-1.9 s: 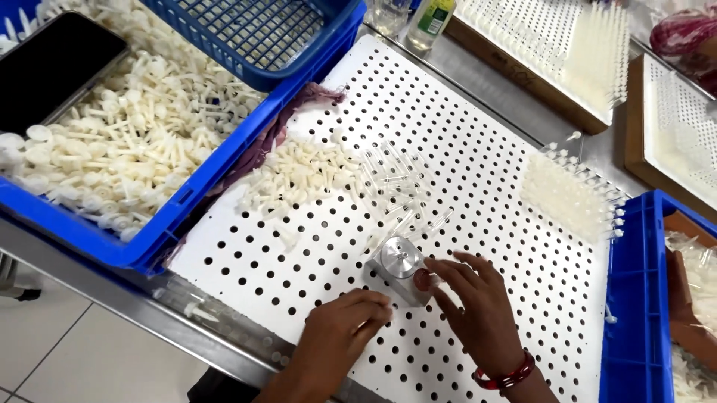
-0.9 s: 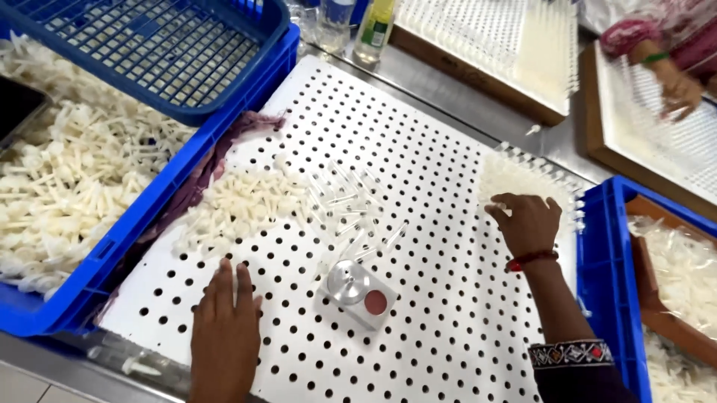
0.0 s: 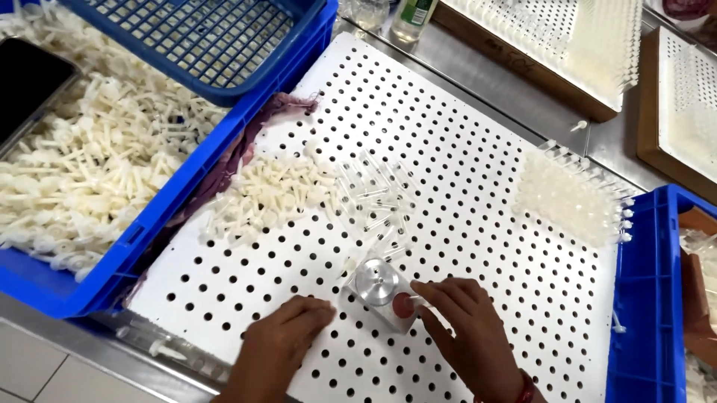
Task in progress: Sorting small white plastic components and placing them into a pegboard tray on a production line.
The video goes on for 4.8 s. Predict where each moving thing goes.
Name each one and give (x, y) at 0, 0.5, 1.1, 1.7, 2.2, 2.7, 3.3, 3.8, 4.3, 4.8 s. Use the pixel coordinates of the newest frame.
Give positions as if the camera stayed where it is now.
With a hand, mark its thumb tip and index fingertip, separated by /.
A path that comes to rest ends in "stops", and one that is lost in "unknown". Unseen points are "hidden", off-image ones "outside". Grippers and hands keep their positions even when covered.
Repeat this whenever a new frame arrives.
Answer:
white plastic stem cap: hidden (378, 323) (410, 297) hidden hidden hidden hidden hidden hidden hidden
clear plastic tube: hidden hidden hidden hidden (438, 195) (410, 298) (413, 316) (551, 226) hidden hidden
white plastic stem cap: hidden hidden hidden hidden hidden hidden (393, 317) (562, 232) hidden hidden
clear plastic tube: hidden hidden hidden hidden hidden hidden hidden hidden (447, 232) (414, 310)
left hand: (318, 328)/(331, 310) (369, 337)/(375, 324) (391, 314)/(402, 295) (335, 270)/(347, 244) (293, 306)/(310, 282) (328, 332)/(340, 312) (384, 326)/(395, 309) (273, 227)/(270, 196) (315, 297)/(298, 293) (332, 339)/(341, 324)
right hand: (420, 313)/(415, 285) (426, 317)/(421, 296) (447, 287)/(436, 276) (536, 209)/(545, 207) (426, 202)/(428, 180) (410, 307)/(405, 282) (417, 325)/(413, 308) (540, 224)/(551, 220) (430, 236)/(434, 215) (417, 327)/(417, 300)

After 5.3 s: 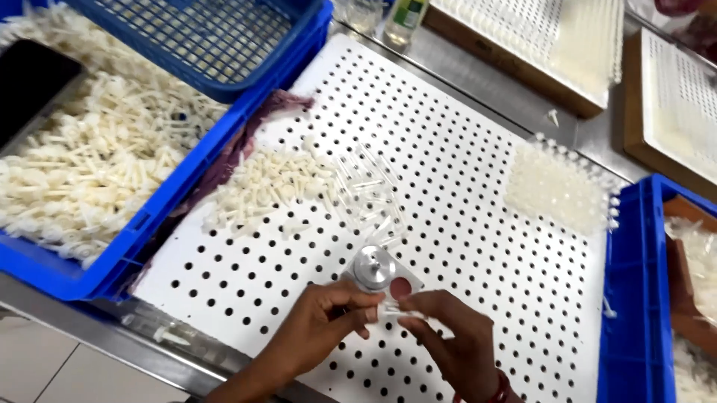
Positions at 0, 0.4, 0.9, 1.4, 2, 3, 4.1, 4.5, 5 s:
clear plastic tube: (401, 311) (552, 229) hidden hidden hidden hidden hidden hidden hidden
white plastic stem cap: (380, 310) (562, 234) hidden hidden hidden hidden hidden hidden hidden
clear plastic tube: hidden hidden hidden (411, 292) (400, 319) hidden hidden hidden hidden
clear plastic tube: hidden hidden hidden hidden hidden (391, 263) (422, 298) (418, 309) (403, 312)
left hand: (370, 323)/(381, 308) (273, 253)/(285, 217) (288, 260)/(300, 241) (291, 318)/(305, 297) (370, 321)/(378, 308) (269, 227)/(281, 201) (291, 249)/(286, 232) (333, 235)/(334, 219) (370, 320)/(375, 305)
right hand: (405, 325)/(406, 303) (537, 225)/(545, 224) (467, 219)/(466, 205) (419, 297)/(420, 273) (407, 323)/(406, 307) (398, 278)/(397, 267) (424, 308)/(421, 285) (424, 320)/(422, 302) (420, 311)/(405, 301)

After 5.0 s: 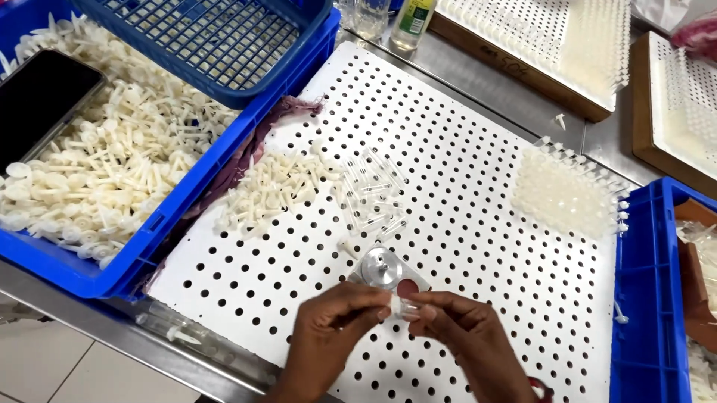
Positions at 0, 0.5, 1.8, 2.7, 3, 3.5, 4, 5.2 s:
clear plastic tube: (412, 309) (432, 322) hidden hidden hidden hidden hidden hidden
white plastic stem cap: (393, 305) (409, 316) hidden hidden hidden hidden hidden hidden
clear plastic tube: hidden hidden (426, 295) (422, 314) (551, 253) hidden hidden hidden
white plastic stem cap: hidden hidden hidden (405, 314) (567, 262) hidden hidden hidden
clear plastic tube: hidden hidden hidden hidden hidden hidden (454, 286) (413, 306)
left hand: (380, 315)/(385, 300) (388, 321)/(396, 309) (310, 302)/(316, 288) (393, 321)/(403, 308) (324, 260)/(307, 232) (280, 242)/(276, 220) (302, 297)/(310, 277) (382, 322)/(393, 305)
right hand: (430, 308)/(415, 298) (443, 333)/(437, 312) (424, 307)/(426, 285) (422, 325)/(423, 310) (543, 259)/(544, 250) (422, 177)/(422, 167) (446, 291)/(452, 257) (417, 319)/(416, 303)

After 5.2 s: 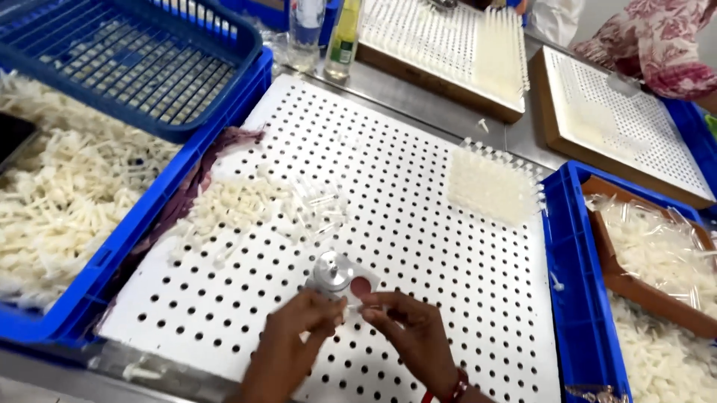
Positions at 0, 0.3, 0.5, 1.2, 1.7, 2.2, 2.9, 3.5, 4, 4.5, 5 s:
clear plastic tube: (365, 308) (482, 243) (541, 235) (518, 231) hidden hidden hidden hidden hidden hidden hidden
white plastic stem cap: (346, 308) (467, 242) (550, 236) hidden hidden hidden hidden hidden hidden hidden hidden
clear plastic tube: (348, 142) (348, 142) (348, 142) (348, 142) (348, 142) (356, 211) (329, 315) (461, 214) hidden hidden hidden
white plastic stem cap: hidden hidden hidden hidden hidden hidden (338, 319) (484, 217) hidden hidden hidden
left hand: (337, 328)/(347, 310) (312, 281)/(316, 263) (275, 263)/(277, 237) (283, 255)/(284, 235) (242, 301)/(257, 269) (255, 358)/(269, 325) (335, 331)/(336, 313) (230, 276)/(216, 248) (227, 291)/(209, 286) (232, 303)/(232, 286) (259, 351)/(265, 325)
right hand: (370, 318)/(368, 304) (478, 254)/(476, 244) (539, 233)/(545, 230) (507, 227)/(519, 226) (436, 180)/(442, 164) (384, 245)/(381, 233) (382, 312)/(377, 297) (462, 214)/(468, 209) (468, 211)/(477, 210) (420, 212)/(422, 202) (379, 276)/(372, 260)

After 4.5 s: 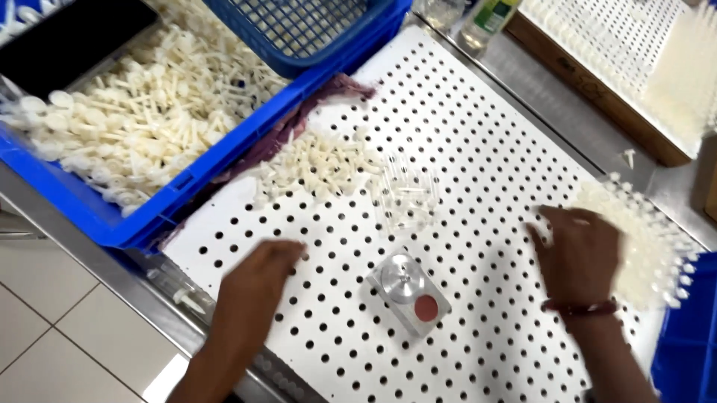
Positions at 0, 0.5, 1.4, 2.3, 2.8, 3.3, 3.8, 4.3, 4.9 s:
clear plastic tube: hidden (456, 285) (432, 334) hidden hidden hidden hidden hidden hidden
clear plastic tube: hidden hidden hidden (467, 230) (461, 298) (439, 300) (437, 317) (472, 280) hidden
white plastic stem cap: hidden hidden hidden hidden hidden (388, 317) (411, 318) (450, 282) hidden
left hand: (295, 270)/(299, 253) (307, 325)/(319, 300) (400, 344)/(411, 326) (331, 215)/(334, 203) (326, 315)/(338, 292) (381, 336)/(386, 326) (405, 330)/(412, 306) (375, 296)/(385, 277) (344, 225)/(335, 213)
right hand: (520, 232)/(526, 221) (453, 293)/(451, 272) (441, 348)/(440, 325) (467, 237)/(468, 218) (462, 306)/(461, 289) (438, 308)/(436, 286) (443, 327)/(441, 305) (491, 292)/(484, 270) (448, 188)/(453, 172)

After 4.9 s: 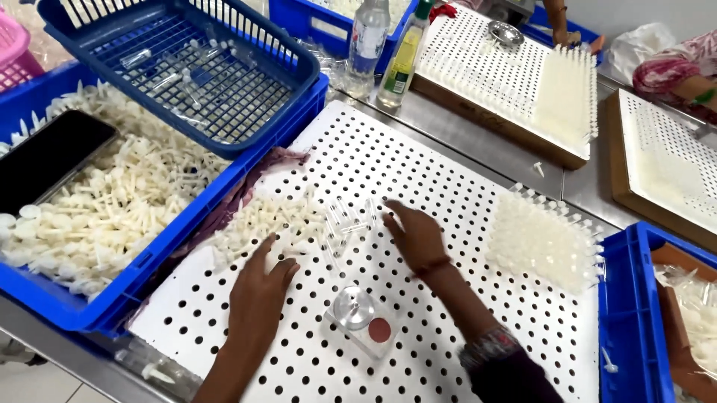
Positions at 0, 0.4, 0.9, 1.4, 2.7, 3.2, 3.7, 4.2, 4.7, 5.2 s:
clear plastic tube: (373, 210) (429, 276) (387, 324) (376, 354) hidden hidden hidden hidden hidden hidden
white plastic stem cap: hidden hidden (324, 351) (355, 355) hidden hidden hidden hidden hidden hidden
clear plastic tube: hidden hidden hidden hidden (413, 308) (398, 332) (384, 350) hidden hidden hidden
white plastic stem cap: hidden hidden hidden hidden hidden (344, 350) (370, 352) hidden hidden hidden
left hand: (296, 269)/(288, 260) (265, 339)/(266, 324) (314, 363)/(320, 347) (344, 358)/(352, 342) (272, 355)/(285, 331) (337, 364)/(342, 349) (358, 372)/(370, 355) (308, 255)/(313, 224) (302, 238)/(307, 218) (311, 267)/(311, 254)
right hand: (388, 222)/(390, 208) (418, 286)/(418, 267) (389, 339)/(380, 311) (385, 359)/(383, 337) (409, 317)/(410, 295) (399, 348)/(398, 320) (397, 353)/(389, 342) (534, 273)/(545, 267) (380, 254)/(385, 247) (391, 332)/(385, 307)

